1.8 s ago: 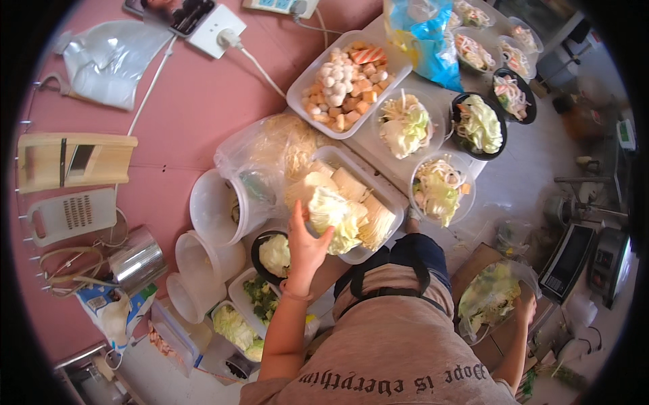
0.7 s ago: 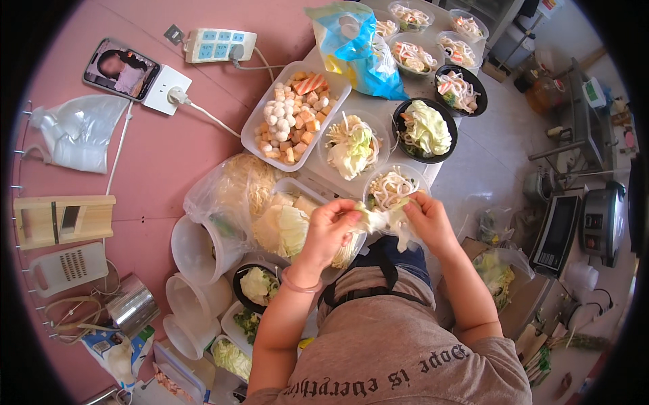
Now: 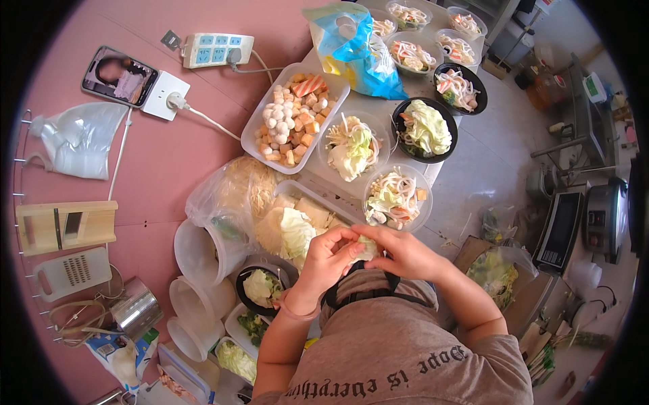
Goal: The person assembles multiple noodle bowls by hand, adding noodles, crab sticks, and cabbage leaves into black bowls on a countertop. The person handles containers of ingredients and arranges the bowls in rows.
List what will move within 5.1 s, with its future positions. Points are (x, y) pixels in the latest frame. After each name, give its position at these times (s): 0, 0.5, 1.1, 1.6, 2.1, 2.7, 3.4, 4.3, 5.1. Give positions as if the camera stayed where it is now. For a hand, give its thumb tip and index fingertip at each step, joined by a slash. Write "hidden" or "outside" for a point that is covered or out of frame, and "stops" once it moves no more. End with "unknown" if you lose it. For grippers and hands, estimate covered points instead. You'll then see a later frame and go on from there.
thin pale cabbage leaf: (365, 248) (389, 199) stops
pale cabbage leaf chunk: (295, 231) (295, 231) (295, 231) (296, 229) (290, 228) (310, 249) (452, 86) (463, 89) (463, 89)
left hand: (359, 244)/(358, 240) (374, 249)/(369, 243) (311, 245)/(309, 235) (295, 256)/(268, 238) (289, 255)/(271, 230) (316, 262)/(311, 244) (455, 82)/(440, 71) (323, 268)/(289, 256) (301, 276)/(278, 272)
right hand: (378, 254)/(366, 224) (417, 230)/(413, 202) (500, 266)/(506, 255) (367, 224)/(363, 212) (308, 238)/(299, 217) (339, 260)/(351, 252) (521, 288)/(519, 291) (326, 262)/(322, 243) (327, 264)/(334, 233)

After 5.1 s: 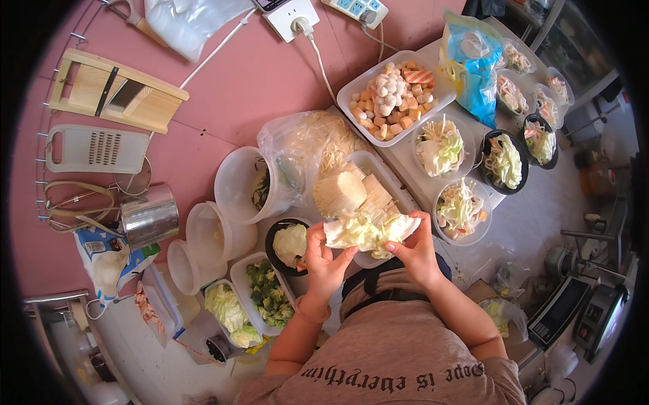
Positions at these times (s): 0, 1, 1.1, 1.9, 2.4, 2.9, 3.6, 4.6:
pale green cabbage leaves: (363, 232) (354, 245) (350, 241) (507, 90) (520, 83) stops
pale yellow inner cabbage piece: (400, 229) (410, 181) (416, 185) (539, 193) (552, 189) (557, 290) (540, 367) (544, 360)
left hand: (354, 245)/(334, 233) (351, 251)/(344, 235) (349, 250)/(342, 227) (515, 93)/(503, 81) (555, 195)/(544, 169) (551, 306)/(569, 281) (531, 376)/(545, 374) (552, 352)/(547, 356)
right hand: (386, 244)/(403, 217) (441, 179)/(435, 176) (455, 180)/(445, 179) (558, 190)/(554, 190) (569, 213)/(562, 200) (550, 309)/(557, 313) (532, 373)/(536, 375) (533, 375)/(533, 366)

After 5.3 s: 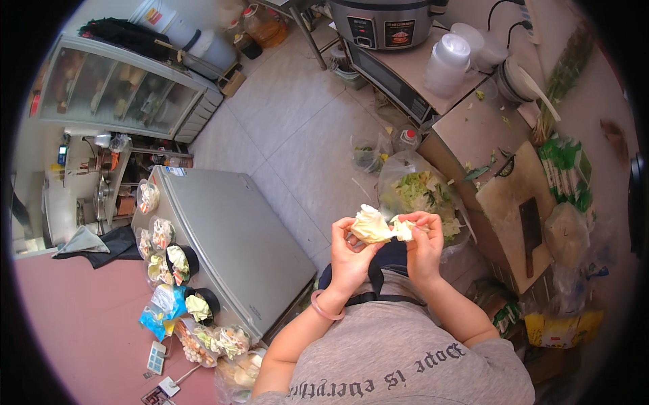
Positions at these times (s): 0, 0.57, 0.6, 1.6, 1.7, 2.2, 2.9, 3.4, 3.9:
pale yellow inner cabbage piece: (377, 225) (415, 230) (418, 230) (478, 233) (470, 233) (289, 250) (153, 226) (157, 232) (157, 232)
left hand: (381, 243)/(358, 220) (404, 241)/(394, 224) (405, 240)/(399, 222) (416, 219)/(416, 214) (419, 220)/(414, 205) (295, 250)/(291, 240) (241, 364)/(239, 363) outside outside
right hand: (411, 227)/(415, 218) (413, 245)/(420, 223) (416, 246)/(423, 223) (478, 239)/(475, 220) (478, 234)/(468, 215) (306, 239)/(303, 226) (161, 214)/(162, 209) (141, 214)/(138, 207) (149, 305)/(142, 304)

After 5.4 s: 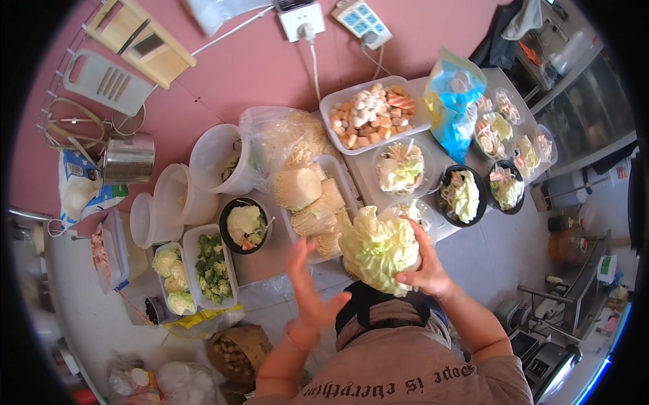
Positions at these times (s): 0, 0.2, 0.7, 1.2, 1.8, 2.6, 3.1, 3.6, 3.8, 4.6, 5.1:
large cabbage wedge: (379, 250) (433, 246) (497, 252) (505, 236) (538, 221) (547, 153) (544, 145) (545, 133) (547, 130) (555, 151) (554, 144)
light green cabbage leaf: hidden hidden hidden (454, 242) (463, 191) (473, 98) stops
light green cabbage leaf: hidden hidden hidden hidden hidden hidden hidden (532, 165) (540, 171) (504, 106) (504, 106)
left hand: (360, 293)/(313, 247) (421, 265)/(407, 213) (485, 238)/(481, 234) (455, 220)/(450, 216) (481, 189)/(468, 166) (538, 142)/(524, 109) (546, 155)/(536, 137) (546, 156)/(543, 150) (549, 166)/(553, 160) (529, 112)/(516, 92) (554, 152)/(551, 131)
right hand: (393, 279)/(401, 218) (442, 279)/(446, 221) (514, 257)/(498, 223) (526, 239)/(509, 215) (553, 228)/(543, 215) (560, 161)/(552, 147) (551, 152)/(547, 139) (552, 143)/(548, 137) (559, 139)/(551, 131) (564, 159)/(561, 151) (556, 157)/(556, 143)

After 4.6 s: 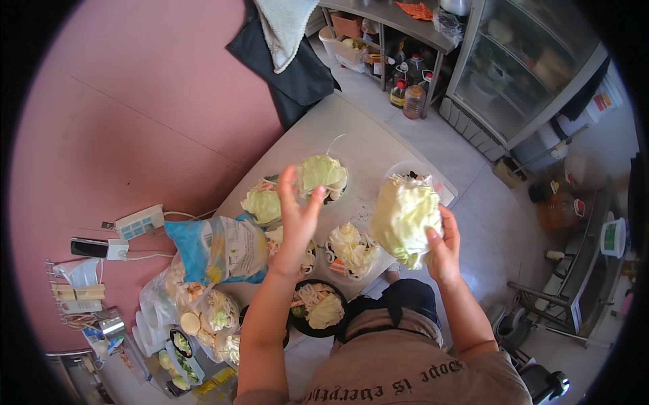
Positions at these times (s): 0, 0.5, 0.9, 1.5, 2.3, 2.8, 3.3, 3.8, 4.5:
large cabbage wedge: (407, 220) (352, 255) (315, 332) outside outside outside outside outside (435, 260)
broad pale cabbage leaf: hidden hidden hidden hidden hidden hidden outside outside (277, 313)
left hand: (324, 191)/(299, 169) (347, 273)/(326, 245) (288, 342)/(282, 347) outside outside outside outside outside (274, 327)/(264, 315)
right hand: (427, 229)/(431, 205) (366, 269)/(362, 245) (331, 323)/(311, 316) outside outside outside outside outside (462, 246)/(427, 242)

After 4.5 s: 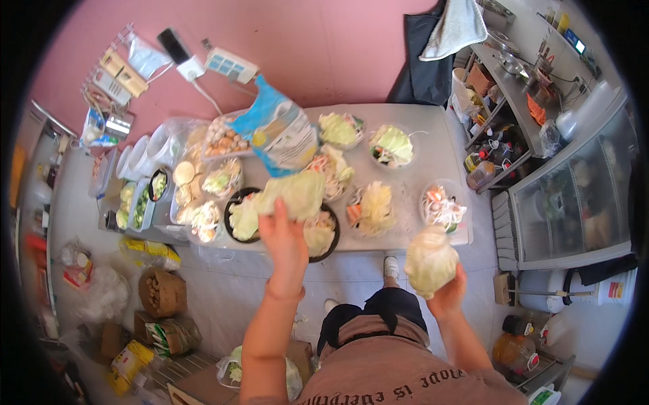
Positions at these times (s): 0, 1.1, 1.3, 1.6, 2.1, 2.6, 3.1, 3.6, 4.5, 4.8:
large cabbage wedge: (431, 261) (381, 226) (374, 229) (370, 233) (358, 218) (299, 221) (263, 274) (243, 327) (245, 290) (245, 288)
broad pale cabbage leaf: (292, 194) (393, 146) stops
small pale cabbage leaf: hidden hidden hidden hidden (387, 232) (467, 208) (444, 208) stops
left hand: (279, 202)/(278, 190) (386, 239)/(355, 213) (378, 243)/(344, 219) (373, 244)/(334, 228) (367, 230)/(346, 214) (270, 238)/(278, 212) (236, 294)/(241, 267) (223, 344)/(227, 322) (255, 302)/(223, 300) (256, 298)/(224, 299)
right hand: (460, 262)/(434, 245) (391, 252)/(408, 208) (386, 253)/(407, 216) (380, 249)/(402, 221) (386, 265)/(388, 261) (468, 209)/(470, 197) (409, 217)/(413, 196) (356, 153)/(357, 142) (267, 290)/(262, 252) (263, 278)/(258, 248)

